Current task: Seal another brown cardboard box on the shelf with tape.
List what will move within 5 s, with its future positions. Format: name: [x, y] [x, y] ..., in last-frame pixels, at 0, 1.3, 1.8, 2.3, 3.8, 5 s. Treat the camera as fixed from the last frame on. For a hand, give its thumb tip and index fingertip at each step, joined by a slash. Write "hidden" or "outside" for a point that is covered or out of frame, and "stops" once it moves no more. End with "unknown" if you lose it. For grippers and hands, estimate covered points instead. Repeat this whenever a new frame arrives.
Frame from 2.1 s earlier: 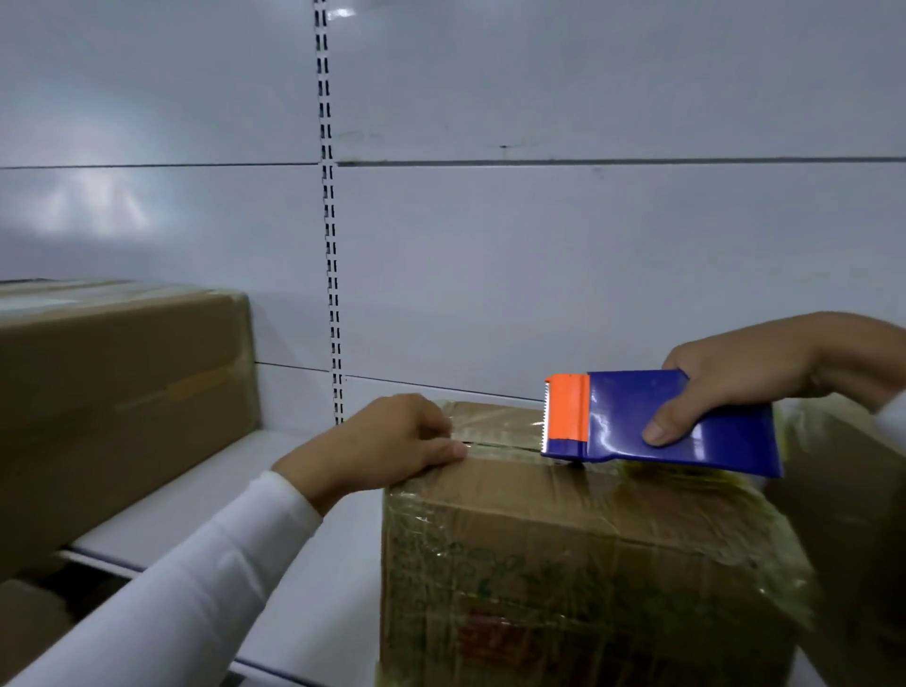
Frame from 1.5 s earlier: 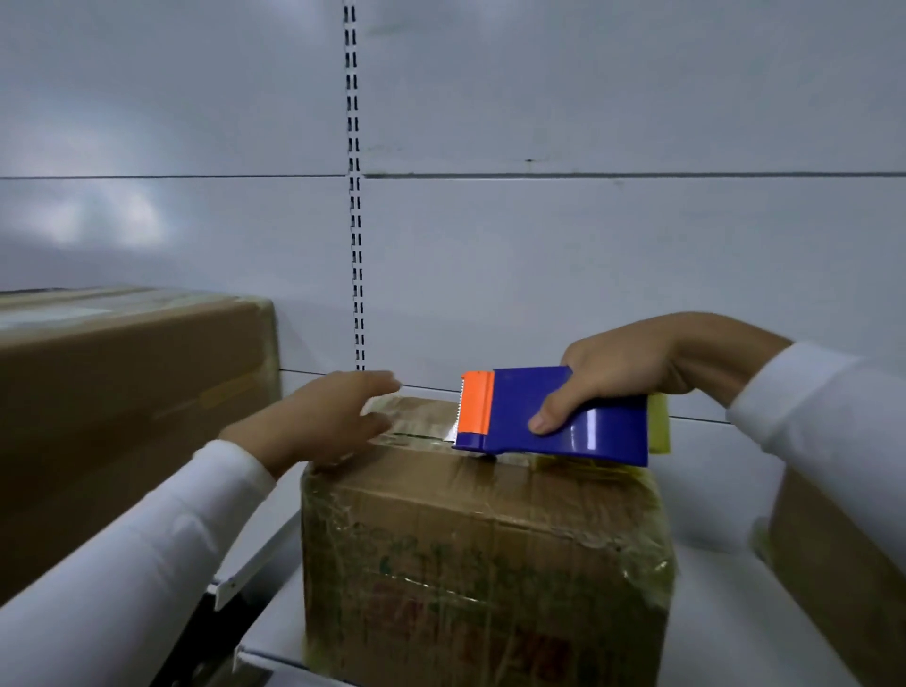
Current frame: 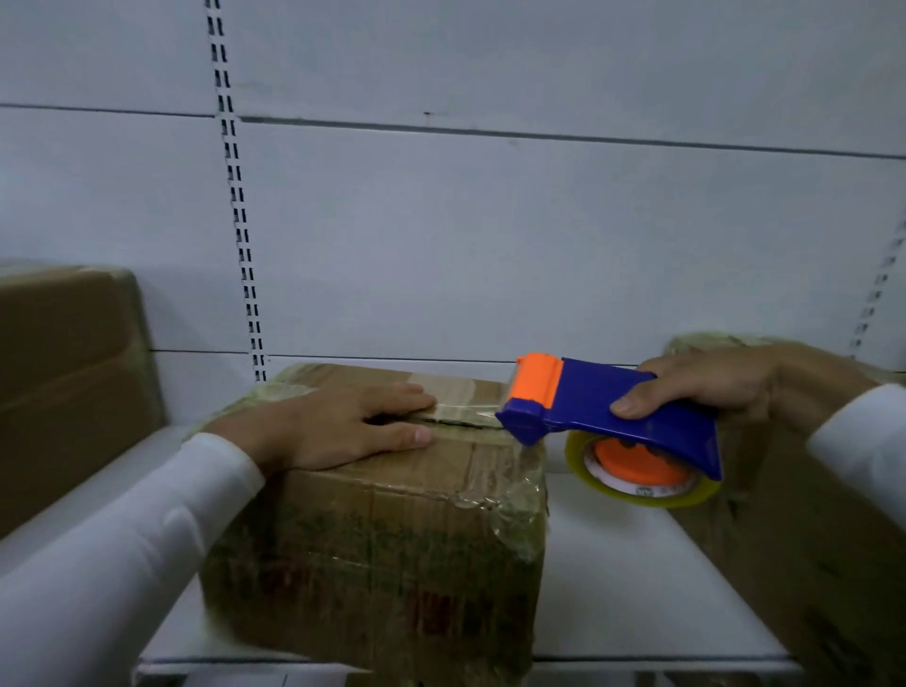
blue and orange tape dispenser: [616, 422] [637, 523] [630, 513] [647, 561] [712, 579] [593, 635]
medium brown cardboard box with holes: [379, 517] [379, 513] [366, 517] [367, 520] [491, 549] [469, 553]
left hand: [428, 437]/[445, 397] [491, 449]/[492, 402] [485, 449]/[498, 418] [478, 449]/[494, 411] [550, 539]/[508, 436] [447, 552]/[478, 531]
right hand: [645, 432]/[604, 437] [613, 514]/[617, 529] [570, 513]/[622, 509] [597, 559]/[643, 552] [723, 616]/[710, 585] outside/[591, 629]

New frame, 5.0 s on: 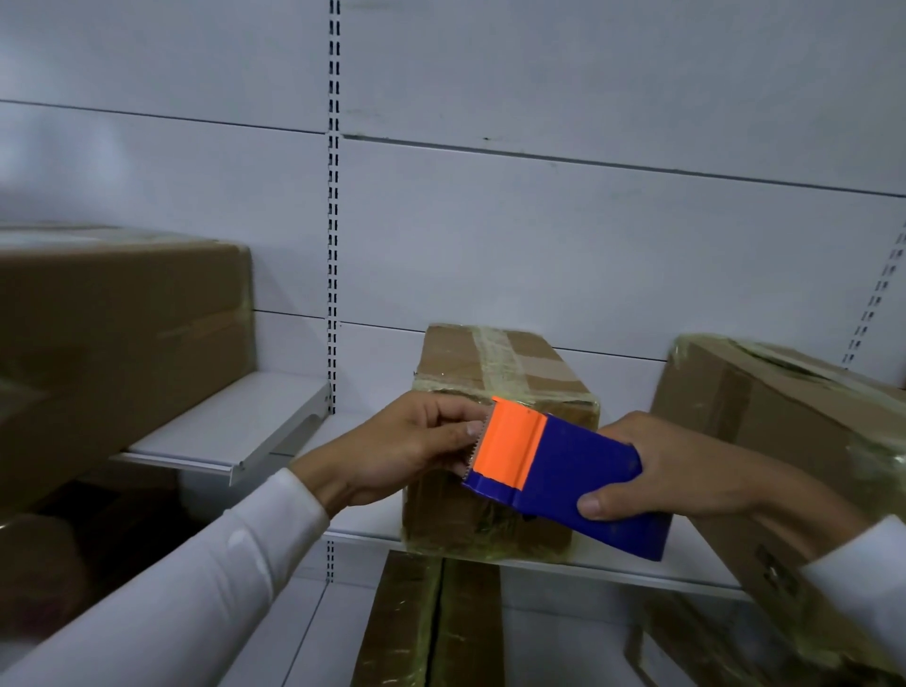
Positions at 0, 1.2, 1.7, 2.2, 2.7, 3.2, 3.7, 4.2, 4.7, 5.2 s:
blue and orange tape dispenser: [569, 475] [615, 396] [615, 404] [619, 417] [649, 430] [620, 436] [680, 451] [649, 471] [672, 432] [693, 456]
medium brown cardboard box with holes: [495, 436] [495, 436] [495, 436] [493, 437] [475, 431] [464, 428] [463, 432] [460, 436] [460, 443] [443, 433]
left hand: [483, 422]/[502, 422] [386, 392]/[383, 408] [462, 379]/[469, 346] [462, 403]/[472, 379] [451, 405]/[454, 383] [521, 410]/[519, 375] [521, 413]/[523, 384] [555, 419]/[513, 392] [492, 436]/[501, 393] [438, 362]/[421, 359]
right hand: [584, 503]/[570, 482] [611, 407]/[629, 419] [608, 409]/[617, 417] [610, 433]/[622, 433] [655, 449]/[659, 453] [624, 449]/[621, 459] [669, 467]/[681, 470] [623, 469]/[674, 486] [657, 437]/[668, 450] [693, 467]/[697, 481]

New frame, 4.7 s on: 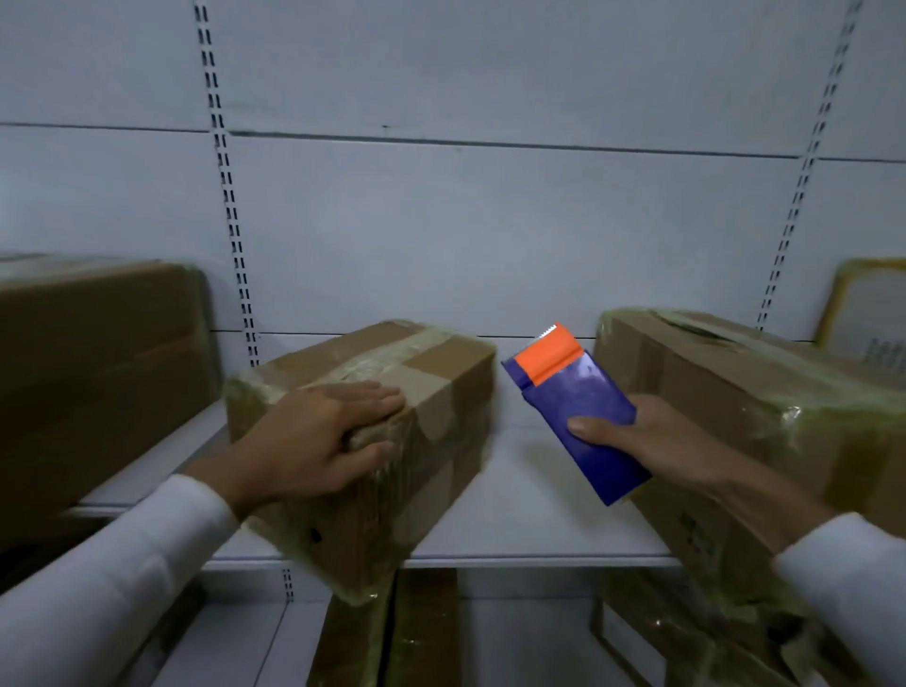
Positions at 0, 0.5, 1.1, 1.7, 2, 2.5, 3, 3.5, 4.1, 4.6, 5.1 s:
blue and orange tape dispenser: [578, 414] [591, 438] [632, 453] [556, 488] [530, 486] [492, 480] [505, 395] [488, 397] [499, 408] [518, 408] [580, 416]
medium brown cardboard box with holes: [368, 450] [355, 441] [427, 458] [418, 450] [420, 444] [420, 444] [420, 444] [420, 444] [420, 442] [406, 444] [406, 441]
left hand: [393, 441]/[408, 393] [337, 369]/[323, 367] [448, 436]/[457, 393] [358, 432]/[378, 384] [412, 445]/[434, 398] [399, 440]/[410, 454] [293, 380]/[299, 392] [325, 389]/[328, 382] [360, 415]/[374, 372] [361, 397]/[385, 376] [388, 402]/[381, 388]
right hand: [563, 421]/[577, 432] [587, 450]/[600, 462] [636, 467]/[643, 472] [569, 517]/[561, 502] [549, 519]/[536, 497] [503, 510]/[498, 490] [495, 402]/[521, 408] [474, 411]/[503, 411] [464, 419]/[508, 423] [507, 419]/[528, 425] [574, 429]/[589, 435]

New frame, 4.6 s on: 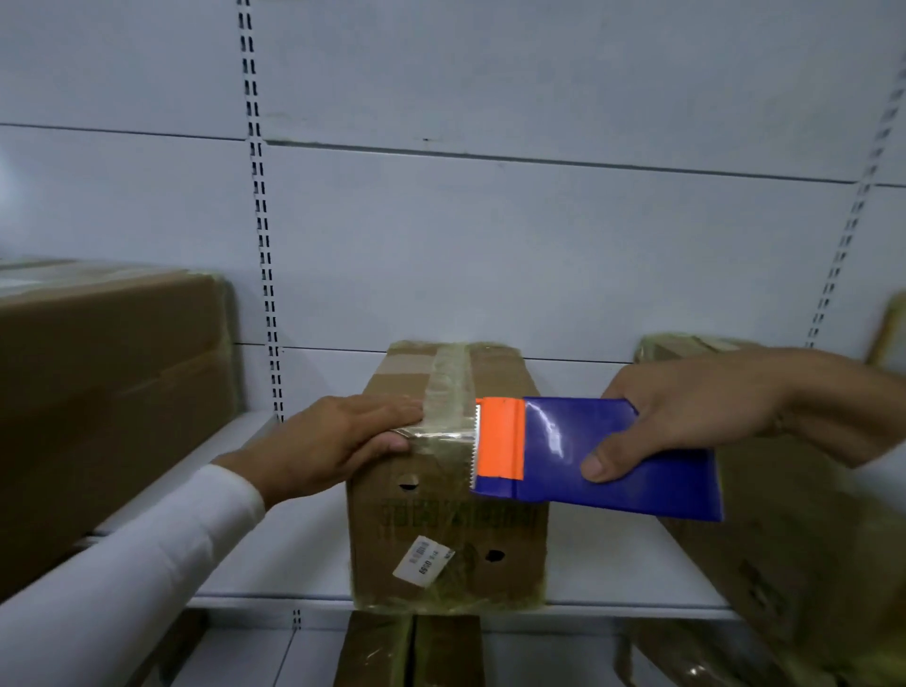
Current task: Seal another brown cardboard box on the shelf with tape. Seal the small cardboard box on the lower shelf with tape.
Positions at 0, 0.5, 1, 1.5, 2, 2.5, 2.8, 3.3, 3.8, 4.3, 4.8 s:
blue and orange tape dispenser: [595, 455] [652, 461] [621, 464] [683, 489] [623, 495] [613, 494] [661, 489] outside hidden hidden outside
medium brown cardboard box with holes: [447, 479] [449, 477] [433, 476] [446, 486] [438, 488] [446, 487] [435, 501] [435, 501] hidden hidden hidden
left hand: [406, 430]/[427, 404] [439, 438]/[423, 418] [496, 444]/[509, 405] [535, 466]/[530, 421] [570, 470]/[521, 426] [562, 461]/[526, 423] [610, 530]/[581, 436] outside outside outside outside
right hand: [590, 471]/[601, 471] [650, 478]/[661, 482] [628, 475]/[631, 478] [668, 502]/[704, 513] [594, 495]/[645, 508] [591, 498]/[610, 502] [633, 494]/[651, 500] outside unknown

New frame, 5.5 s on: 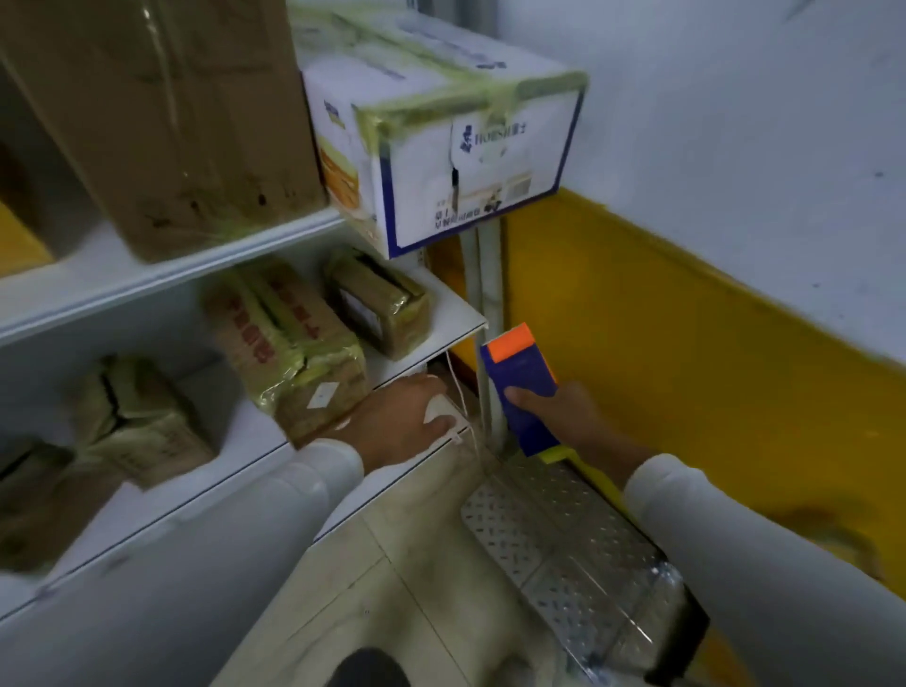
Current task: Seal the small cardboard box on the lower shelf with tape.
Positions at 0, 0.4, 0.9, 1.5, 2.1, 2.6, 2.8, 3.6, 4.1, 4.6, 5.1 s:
blue and orange tape dispenser: [527, 391] [488, 377] [485, 367] [496, 337] [498, 329] [508, 328] [509, 329] [510, 326] [507, 347] [506, 349] [515, 329]
small brown cardboard box: [378, 300] [378, 300] [378, 300] [378, 300] [390, 288] [442, 299] [443, 297] [450, 298] [456, 293] stops
left hand: [453, 417]/[444, 389] [425, 384]/[411, 361] [432, 368]/[420, 352] [447, 329]/[430, 321] [436, 290]/[394, 291] [436, 322]/[421, 300] [451, 306]/[416, 292] [420, 315]/[411, 277] [467, 334]/[471, 329] [469, 342]/[479, 336] [442, 320]/[450, 324]
right hand: [506, 390]/[520, 407] [469, 378]/[479, 385] [469, 372]/[481, 379] [488, 339]/[490, 342] [493, 333]/[493, 335] [504, 332]/[504, 334] [505, 334]/[506, 336] [513, 334]/[508, 341] [517, 360]/[513, 353] [517, 360]/[506, 353] [523, 337]/[527, 340]

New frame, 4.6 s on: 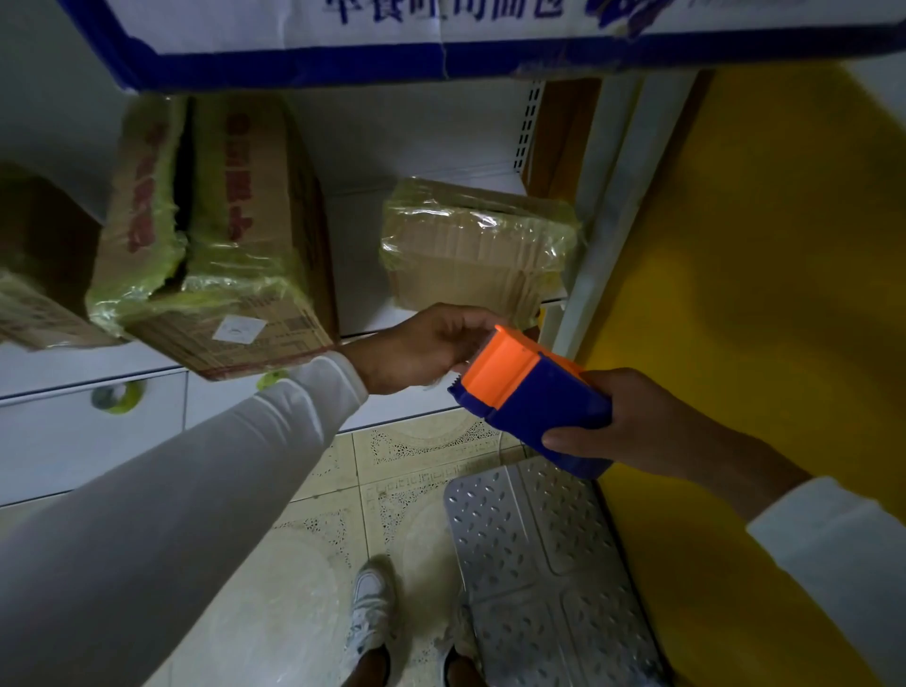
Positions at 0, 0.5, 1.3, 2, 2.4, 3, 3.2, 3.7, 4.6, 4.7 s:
blue and orange tape dispenser: [535, 401] [568, 373] [571, 186] [551, 221] [549, 240] [549, 250] [552, 245] [598, 252] [552, 281] [550, 279]
small brown cardboard box: [477, 255] [477, 255] [477, 255] [477, 255] [477, 255] [503, 267] [499, 264] [497, 259] [462, 234] [455, 233]
left hand: [485, 345]/[510, 341] [451, 289]/[460, 303] [378, 152]/[379, 179] [375, 215]/[388, 220] [379, 212]/[370, 198] [452, 228]/[439, 193] [451, 218]/[443, 184] [460, 214]/[457, 183] [459, 220]/[470, 181] [482, 238]/[486, 215]
right hand: [544, 434]/[532, 404] [574, 402]/[583, 407] [555, 210]/[565, 208] [519, 228]/[539, 226] [516, 253]/[542, 250] [511, 262]/[543, 261] [520, 252]/[548, 255] [580, 258]/[591, 258] [547, 290]/[537, 292] [539, 289]/[534, 288]

